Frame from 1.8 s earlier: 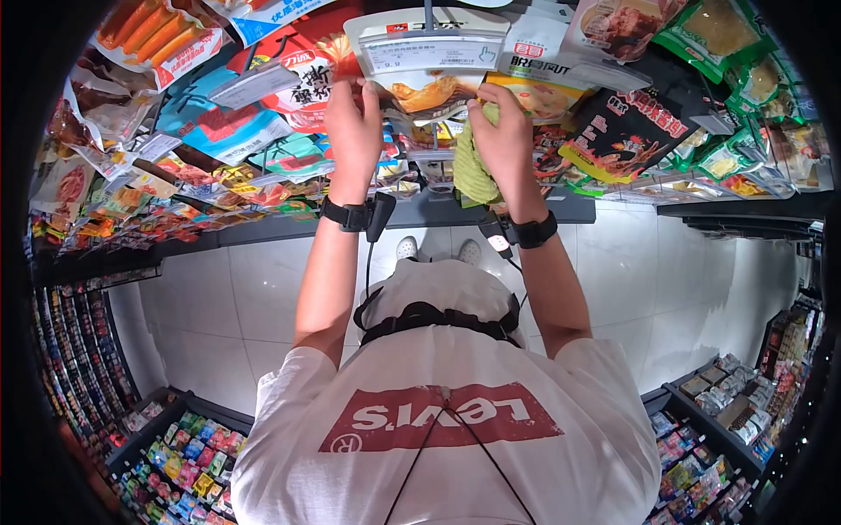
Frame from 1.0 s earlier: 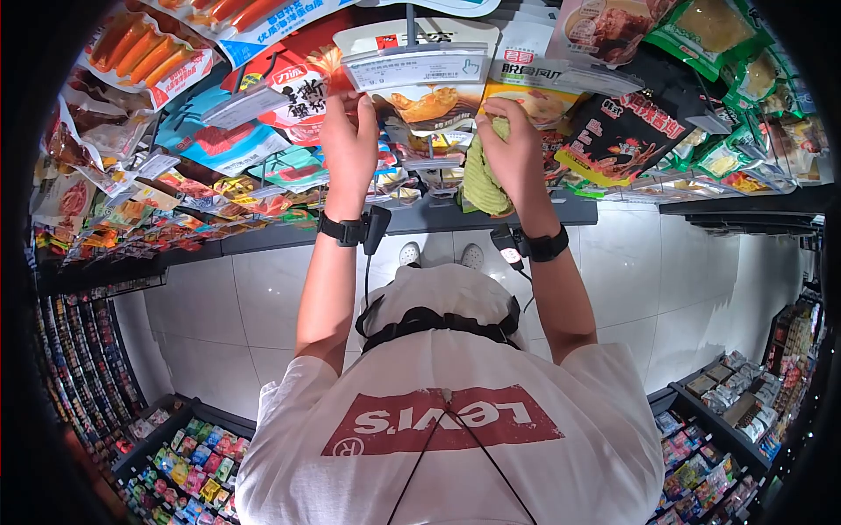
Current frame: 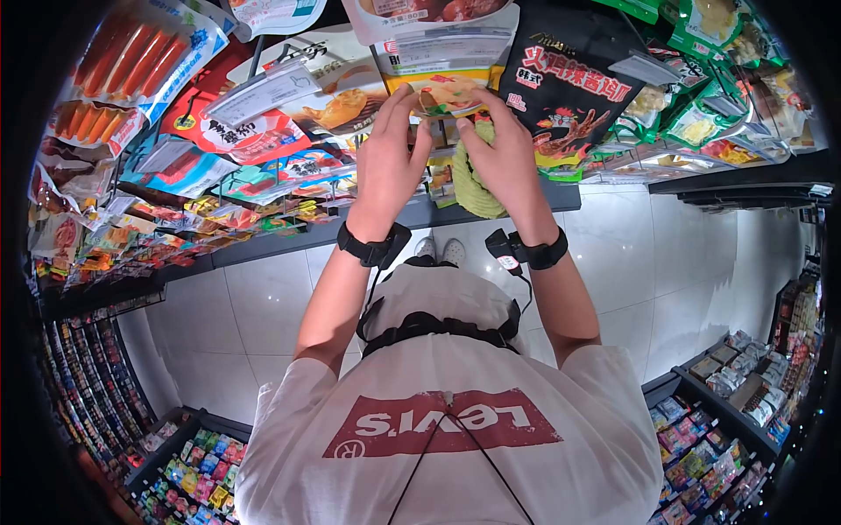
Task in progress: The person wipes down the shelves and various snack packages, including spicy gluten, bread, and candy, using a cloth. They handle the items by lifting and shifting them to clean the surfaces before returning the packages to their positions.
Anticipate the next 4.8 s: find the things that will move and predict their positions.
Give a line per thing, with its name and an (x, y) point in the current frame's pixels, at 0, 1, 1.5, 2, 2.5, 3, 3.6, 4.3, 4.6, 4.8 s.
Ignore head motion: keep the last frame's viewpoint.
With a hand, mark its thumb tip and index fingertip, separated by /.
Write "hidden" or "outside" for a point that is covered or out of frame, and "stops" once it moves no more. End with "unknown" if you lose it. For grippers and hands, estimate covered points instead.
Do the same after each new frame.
green cleaning cloth: (473, 177) (612, 170) (608, 166) (616, 176) (662, 174) (670, 176) (663, 174) (673, 174) (692, 186) (709, 176)
black spicy chicken feet pouch: (568, 94) (559, 95) (559, 94) (561, 96) (548, 101) stops
left hand: (426, 126)/(415, 96) (526, 111)/(507, 93) (533, 118)/(510, 104) (531, 127)/(506, 106) (649, 152)/(648, 128) (641, 121)/(629, 100) (639, 119)/(623, 107) (644, 131)/(628, 110) (651, 139)/(637, 118) (648, 144)/(639, 130)
right hand: (463, 122)/(475, 91) (602, 122)/(615, 114) (603, 117)/(610, 108) (618, 131)/(628, 120) (661, 135)/(666, 118) (666, 134)/(676, 109) (666, 126)/(675, 114) (678, 139)/(682, 133) (700, 154)/(704, 150) (715, 147)/(720, 143)

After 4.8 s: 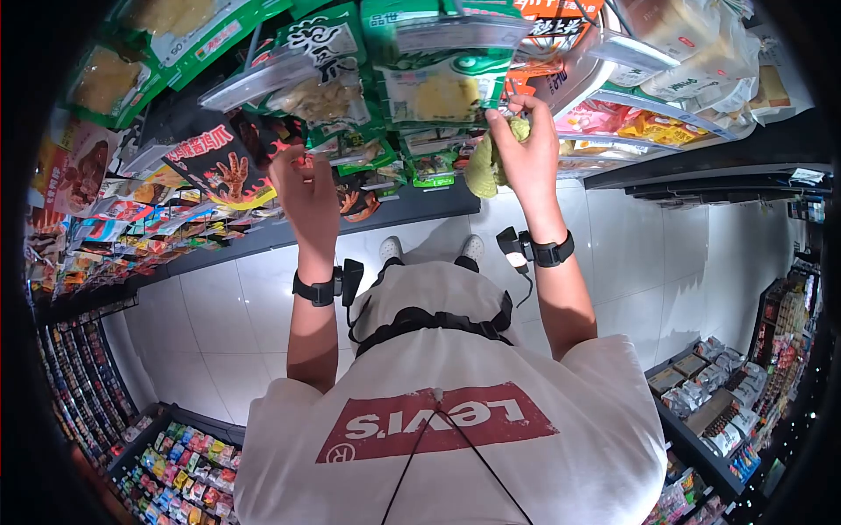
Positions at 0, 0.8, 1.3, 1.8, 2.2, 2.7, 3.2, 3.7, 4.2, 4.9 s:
green cleaning cloth: (486, 163) (496, 142) (502, 161) (565, 194) (656, 182) (661, 137) (706, 122) (704, 105) (708, 98) (730, 108)
bagged whole wheat bread loaf: (650, 37) (650, 37) (650, 37) (650, 37) (650, 37) (658, 36) (644, 27) (674, 42) (675, 51) (678, 43)
bagged whole wheat bread loaf: (690, 59) (690, 59) (690, 59) (690, 59) (690, 59) (690, 59) (690, 59) (690, 59) (697, 63) (708, 69)
left hand: (320, 158)/(304, 146) (407, 114)/(388, 110) (401, 124)/(379, 110) (450, 161)/(442, 153) (612, 135)/(607, 112) (634, 71)/(605, 21) (625, 60)/(615, 26) (641, 58)/(632, 27) (637, 58)/(619, 27) (674, 95)/(667, 90)
right hand: (494, 112)/(515, 102) (493, 93)/(503, 92) (499, 117)/(517, 112) (566, 152)/(575, 147) (660, 150)/(663, 138) (663, 105)/(668, 80) (706, 93)/(712, 69) (701, 58)/(703, 25) (718, 59)/(717, 36) (738, 74)/(746, 57)

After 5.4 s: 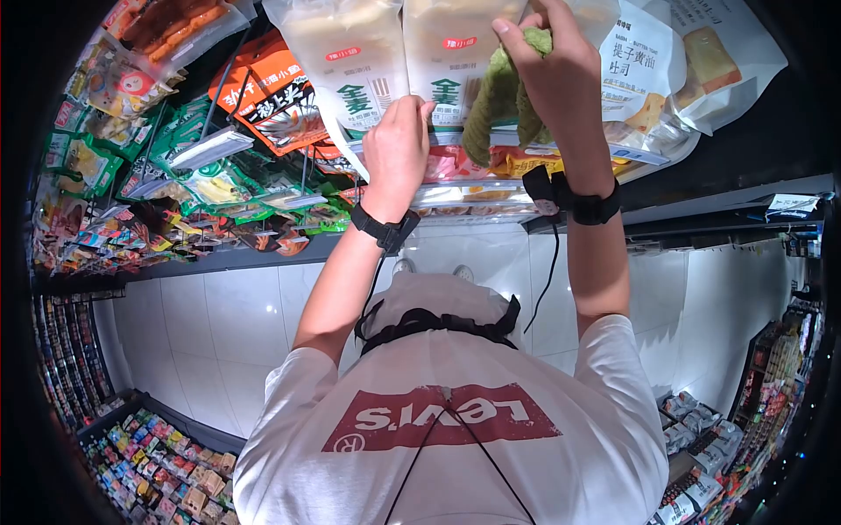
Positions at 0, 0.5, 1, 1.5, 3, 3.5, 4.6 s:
green cleaning cloth: (499, 94) (607, 115) (608, 90) (600, 96) (581, 118) (577, 119) (641, 179)
bagged whole wheat bread loaf: (347, 63) (347, 63) (347, 63) (347, 63) (338, 60) (336, 64) (352, 45)
bagged whole wheat bread loaf: (591, 26) (591, 26) (571, 53) (567, 57) (560, 63) (560, 64) (568, 49)
white raisin butter toast bag: (637, 72) (637, 72) (637, 72) (637, 72) (637, 72) (637, 72) (637, 93)
left hand: (431, 107)/(417, 109) (486, 135)/(475, 128) (520, 117)/(508, 115) (518, 107)/(503, 107) (350, 87)/(328, 69) (343, 89)/(326, 72) (567, 136)/(558, 124)
right hand: (506, 27)/outside (631, 55)/(648, 34) (604, 29)/(619, 3) (601, 33)/(613, 30) (587, 56)/(590, 50) (586, 56)/(592, 50) (644, 141)/(649, 132)

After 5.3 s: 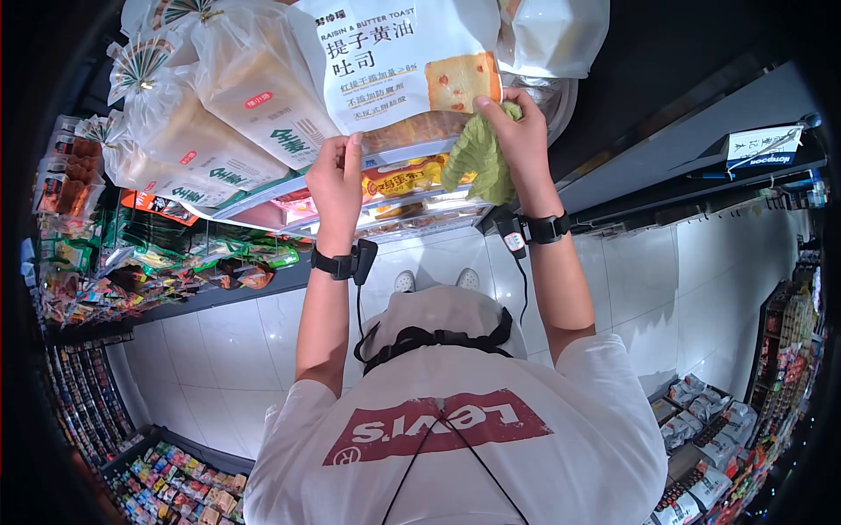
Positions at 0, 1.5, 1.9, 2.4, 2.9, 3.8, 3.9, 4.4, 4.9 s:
green cleaning cloth: (480, 157) (460, 69) (467, 71) (496, 170) (483, 140) (502, 144) (506, 164) (395, 227) (263, 306)
left hand: (358, 137)/(353, 147) (379, 117)/(361, 123) (378, 116)/(361, 115) (375, 132)/(359, 135) (367, 120)/(353, 124) (377, 144)/(335, 111) (395, 174)/(362, 134) (386, 241)/(404, 214) (266, 297)/(264, 294)
right hand: (480, 100)/(488, 97) outside outside (501, 91)/(512, 85) (491, 71)/(499, 66) (520, 82)/(527, 76) (504, 119)/(508, 107) (429, 208)/(428, 191) (355, 236)/(358, 230)

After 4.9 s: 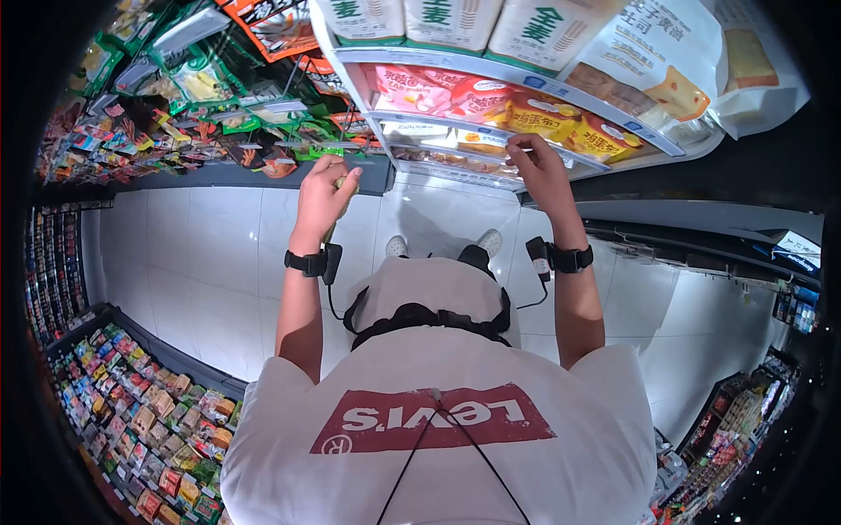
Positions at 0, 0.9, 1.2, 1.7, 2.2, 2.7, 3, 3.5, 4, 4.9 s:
green cleaning cloth: (342, 184) hidden hidden hidden (429, 138) (426, 130) (427, 140) (480, 157) (513, 143) hidden
pink pudding packet: (478, 100) (455, 102) (482, 99) (474, 102) (472, 99) (471, 98) (475, 99) (475, 96) (462, 98) (462, 98)
left hand: (354, 173)/(348, 170) (381, 95)/(364, 63) (380, 87)/(373, 78) (395, 86)/(383, 69) (452, 100)/(463, 79) (442, 87)/(452, 75) (443, 92)/(454, 77) (502, 122)/(496, 101) (526, 99)/(523, 92) (321, 250)/(319, 241)
right hand: (511, 149)/(511, 145) (430, 73)/(430, 71) (427, 66)/(430, 66) (483, 112)/(485, 101) (566, 112)/(582, 105) (579, 116)/(576, 104) (578, 111)/(580, 102) (624, 149)/(635, 141) (629, 137)/(634, 129) (480, 187)/(477, 173)

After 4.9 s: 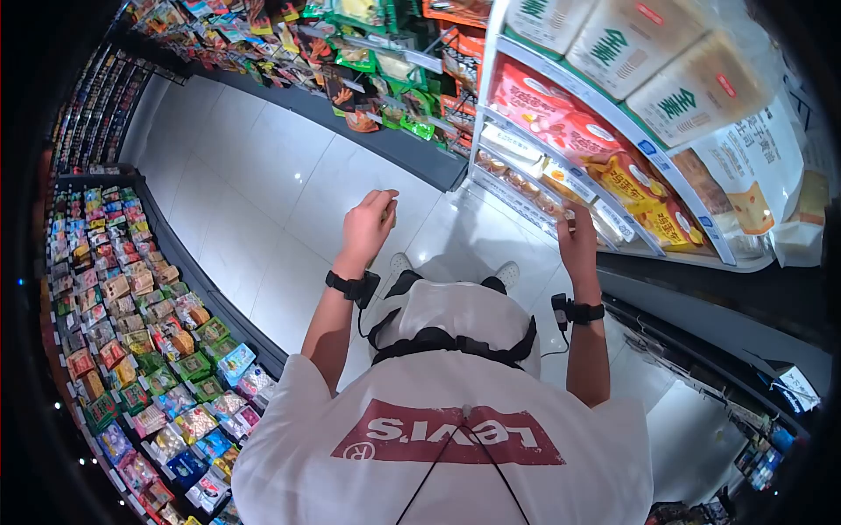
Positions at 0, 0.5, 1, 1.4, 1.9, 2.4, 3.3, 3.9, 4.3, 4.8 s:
left hand: (395, 203)/(397, 195) (264, 225)/(264, 219) (217, 171)/(218, 169) (188, 148)/(189, 145) (157, 145)/(157, 142) (149, 113)/(150, 111) (147, 84)/(148, 83) (130, 107)/(130, 108) (121, 124)/(121, 125) (112, 139)/(113, 139)
right hand: (562, 217)/(564, 204) (364, 179)/(364, 170) (281, 123)/(282, 121) (245, 107)/(247, 105) (188, 109)/(191, 109) (182, 73)/(184, 72) (169, 61)/(172, 61) (147, 79)/(149, 80) (135, 94)/(137, 95) (118, 115)/(120, 115)

